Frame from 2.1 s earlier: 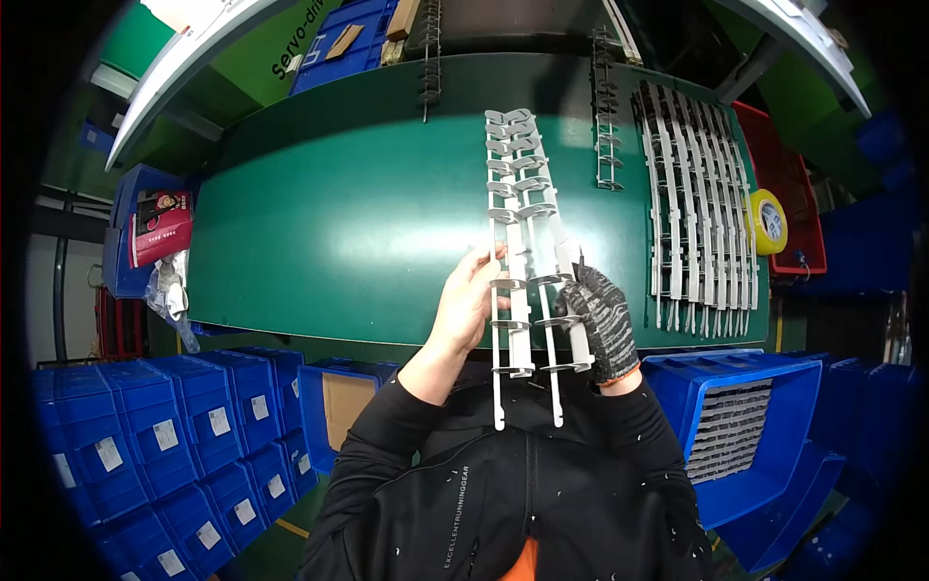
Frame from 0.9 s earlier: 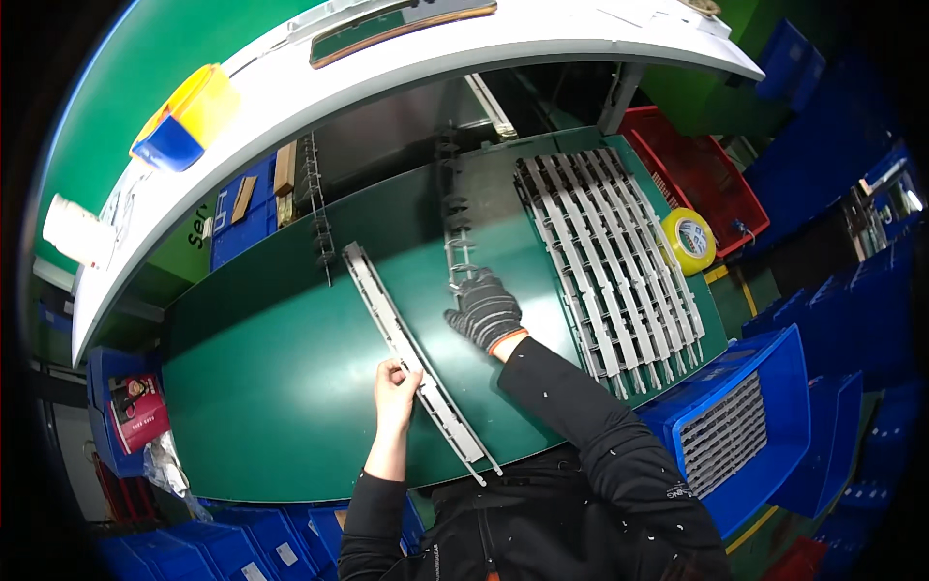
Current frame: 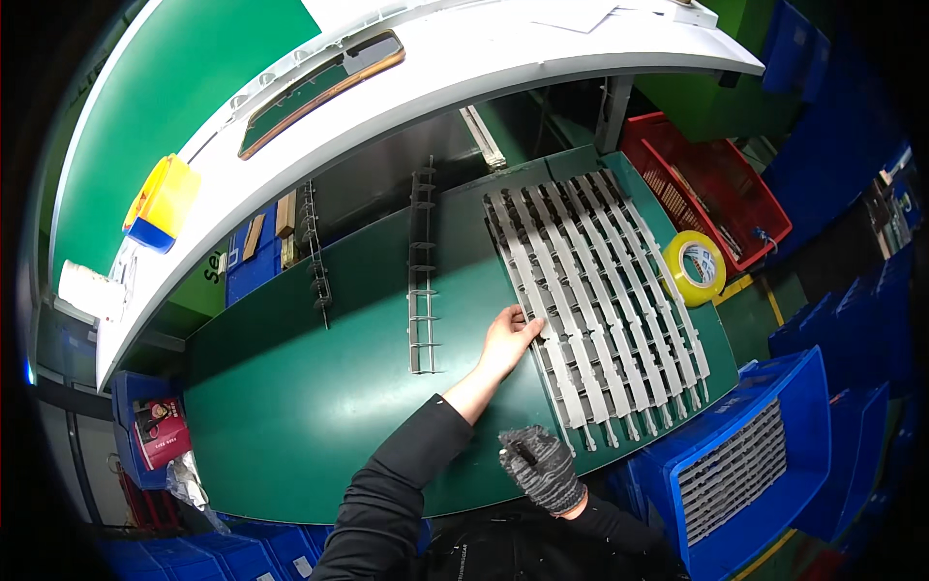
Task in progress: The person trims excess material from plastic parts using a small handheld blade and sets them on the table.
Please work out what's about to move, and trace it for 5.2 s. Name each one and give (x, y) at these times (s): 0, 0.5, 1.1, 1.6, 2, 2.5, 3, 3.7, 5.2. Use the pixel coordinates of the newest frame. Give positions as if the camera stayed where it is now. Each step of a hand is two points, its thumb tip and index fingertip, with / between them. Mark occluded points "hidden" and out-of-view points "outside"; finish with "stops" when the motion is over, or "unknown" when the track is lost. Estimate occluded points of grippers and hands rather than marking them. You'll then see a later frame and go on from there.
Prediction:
gray plastic finned rail: (316, 254) (320, 240) (376, 367) (376, 367) (376, 367) (376, 367) (376, 367) (381, 381) (409, 498)
gray plastic finned rail: (422, 269) (428, 253) (386, 438) stops
small trimming knife: hidden hidden (431, 301) hidden hidden hidden hidden (512, 483) (438, 426)
left hand: (538, 322)/(523, 310) (356, 312)/(345, 289) (462, 482)/(454, 452) (554, 508)/(549, 499) outside/(548, 575) (301, 340)/(299, 337) (266, 359)/(274, 362) (438, 427)/(415, 398) (391, 512)/(404, 488)
right hand: (509, 454)/(507, 436) (417, 354)/(427, 328) (422, 319)/(439, 312) (541, 221)/(542, 239) (590, 198)/(589, 217) (350, 561)/(336, 525) outside (510, 485)/(503, 493) (421, 454)/(421, 456)

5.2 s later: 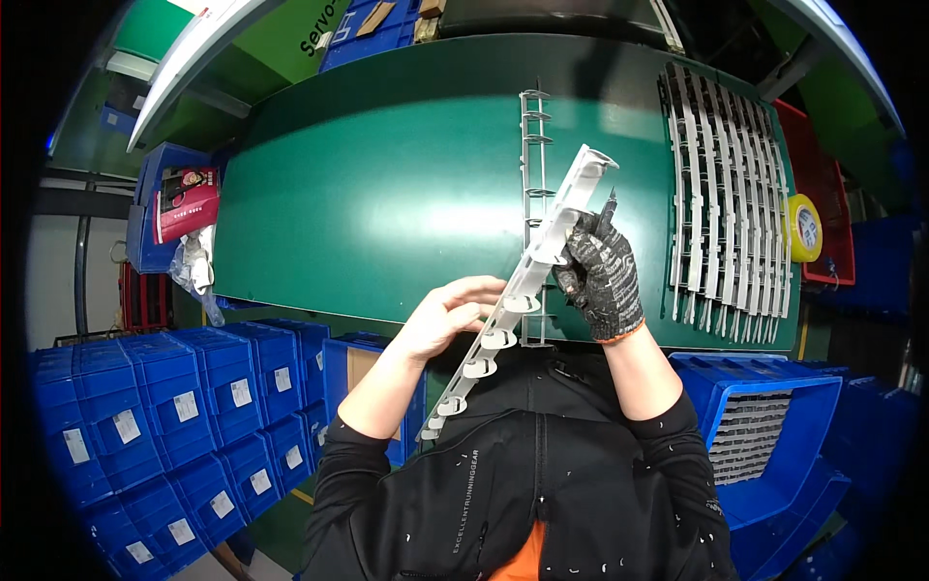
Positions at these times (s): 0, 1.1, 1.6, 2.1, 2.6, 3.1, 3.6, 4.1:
gray plastic finned rail: (520, 290) (500, 299) (502, 300) (558, 286) (582, 276) (578, 274) (570, 264) (579, 269)
small trimming knife: (608, 209) (566, 284) (548, 284) (560, 272) (572, 261) hidden hidden hidden
left hand: (484, 305)/(501, 284) (498, 316)/(516, 302) (499, 315)/(517, 304) (491, 301)/(527, 291) (491, 329)/(511, 305) (494, 329)/(513, 307) (504, 303)/(511, 281) (513, 322)/(519, 308)
right hand: (572, 235)/(568, 239) (568, 298)/(567, 291) (555, 297)/(561, 288) (636, 225)/(610, 229) (591, 274)/(580, 277) (575, 288)/(569, 281) (603, 269)/(608, 245) (592, 272)/(586, 269)

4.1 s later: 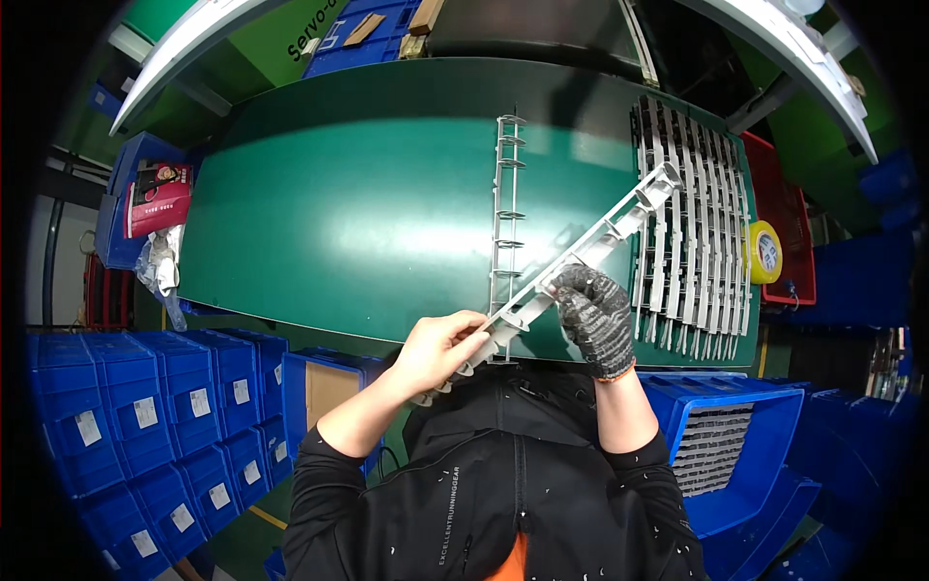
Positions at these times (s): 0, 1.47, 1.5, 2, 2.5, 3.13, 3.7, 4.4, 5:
gray plastic finned rail: (549, 288) (587, 230) (590, 224) (534, 209) (516, 235) (495, 235) (472, 232) (486, 208) (451, 218)
gray plastic finned rail: (507, 229) (507, 229) (507, 229) (507, 229) (507, 229) (507, 229) (507, 229) (533, 226) (448, 240)
small trimming knife: hidden hidden hidden (509, 296) (553, 263) (517, 270) (487, 276) (528, 250) (486, 323)
left hand: (482, 338)/(487, 324) (464, 313)/(469, 299) (461, 311)/(469, 308) (469, 297)/(480, 312) (463, 297)/(465, 314) (455, 301)/(465, 284) (426, 272)/(457, 272) (443, 286)/(455, 268) (326, 179)/(333, 167)
right hand: (560, 290)/(554, 288) (579, 255)/(572, 252) (585, 248)/(577, 244) (508, 313)/(507, 305) (555, 271)/(540, 284) (508, 243)/(503, 249) (495, 288)/(490, 291) (530, 262)/(541, 256) (499, 331)/(501, 315)

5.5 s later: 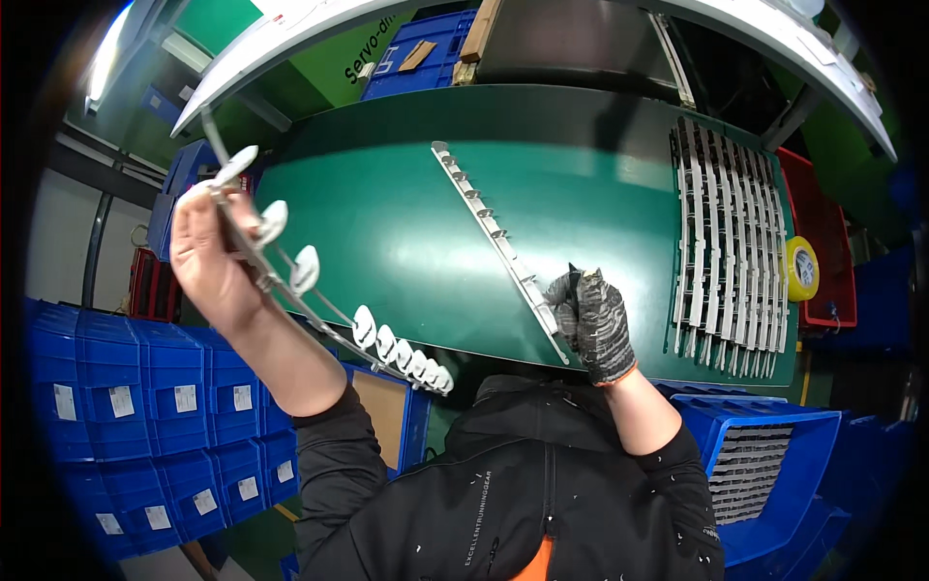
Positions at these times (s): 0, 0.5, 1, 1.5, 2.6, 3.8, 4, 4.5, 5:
gray plastic finned rail: (319, 312) (476, 342) (475, 348) (383, 327) (549, 287) (492, 300) stops
small trimming knife: (572, 273) (518, 310) (540, 310) (601, 277) (653, 216) (568, 279) (539, 298) (541, 297) (530, 303)
left hand: (192, 197)/(223, 183) (507, 275)/(509, 293) (522, 277)/(523, 298) (349, 219)/(363, 247) (384, 308)/(408, 304) (497, 264)/(511, 292) stops
right hand: (578, 273)/(551, 300) (526, 325)/(529, 315) (548, 315)/(553, 311) (584, 287)/(572, 301) (622, 222)/(617, 235) (575, 296)/(577, 288) (548, 314)/(553, 305) (549, 311)/(553, 303) (542, 317)/(547, 309)

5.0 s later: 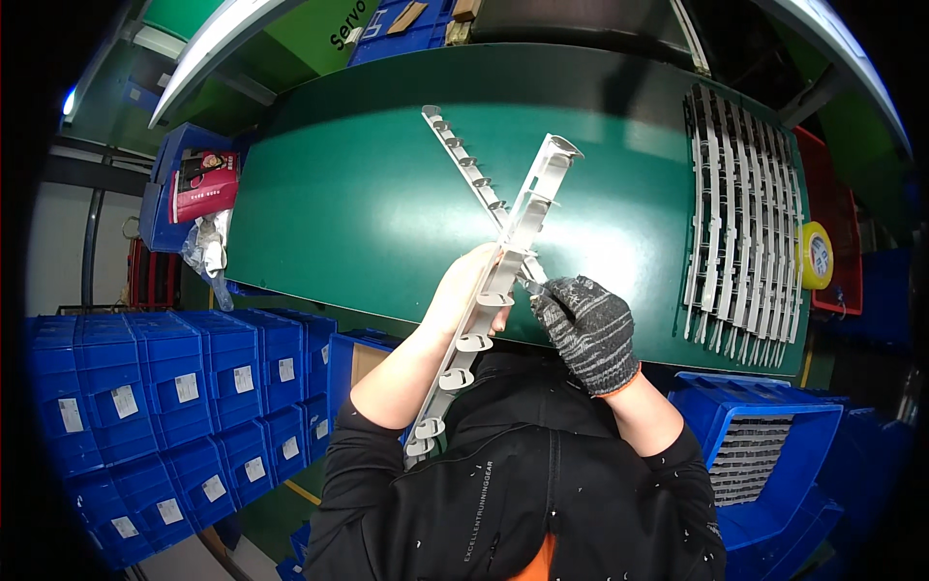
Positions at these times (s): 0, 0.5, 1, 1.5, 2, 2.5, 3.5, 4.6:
gray plastic finned rail: (492, 290) (495, 292) (518, 279) (534, 289) (591, 214) (594, 210) (612, 221) (598, 226)
small trimming knife: (531, 288) (589, 260) (562, 255) (609, 238) (585, 271) (560, 302) (595, 287) (622, 253)
left hand: (495, 243)/(514, 272) (492, 250)/(504, 283) (523, 273)/(512, 293) (542, 279)/(538, 291) (474, 291)/(477, 311) (513, 271)/(524, 291) (537, 266)/(539, 297) (585, 292)/(577, 289)
right hand: (544, 304)/(549, 294) (598, 273)/(583, 281) (569, 269)/(568, 269) (591, 252)/(584, 254) (725, 201)/(709, 188) (571, 320)/(566, 312) (616, 297)/(611, 293) (608, 273)/(616, 255)

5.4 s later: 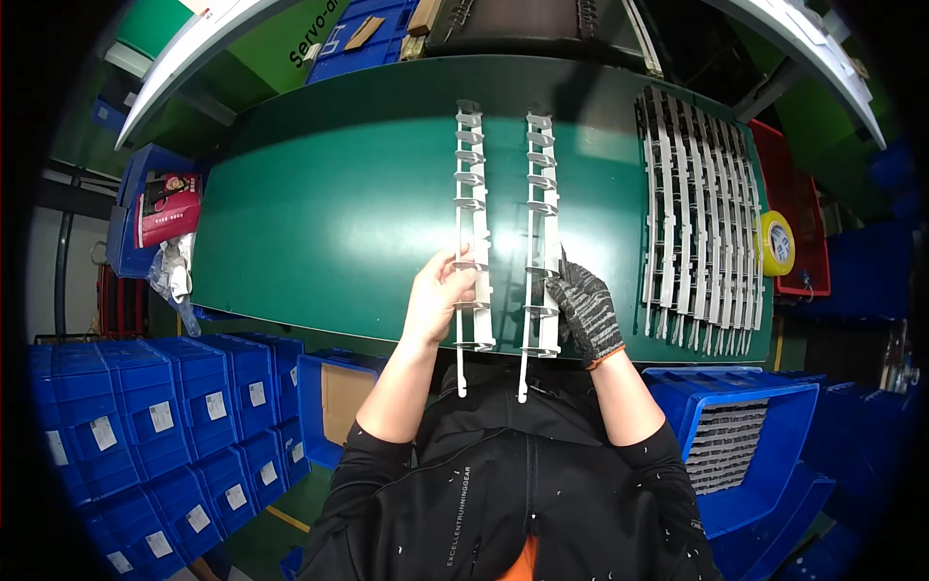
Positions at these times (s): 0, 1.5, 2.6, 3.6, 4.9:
gray plastic finned rail: (472, 240) (514, 224) (626, 194) stops
gray plastic finned rail: (543, 240) (520, 223) (630, 195) stops
gray plastic finned rail: (462, 16) (462, 16) (462, 16) (470, 118) (604, 333)
gray plastic finned rail: (586, 17) (586, 17) (617, 43) (473, 177) (473, 177)
small trimming knife: (563, 259) (539, 275) hidden hidden (584, 224)
left hand: (474, 268)/(470, 247) (508, 271)/(502, 258) (588, 109)/(584, 91) (462, 269)/(461, 256) (461, 362)/(454, 352)
right hand: (550, 285)/(544, 273) (532, 299)/(542, 270) (585, 327)/(590, 314) (547, 318)/(546, 302) (569, 236)/(558, 237)

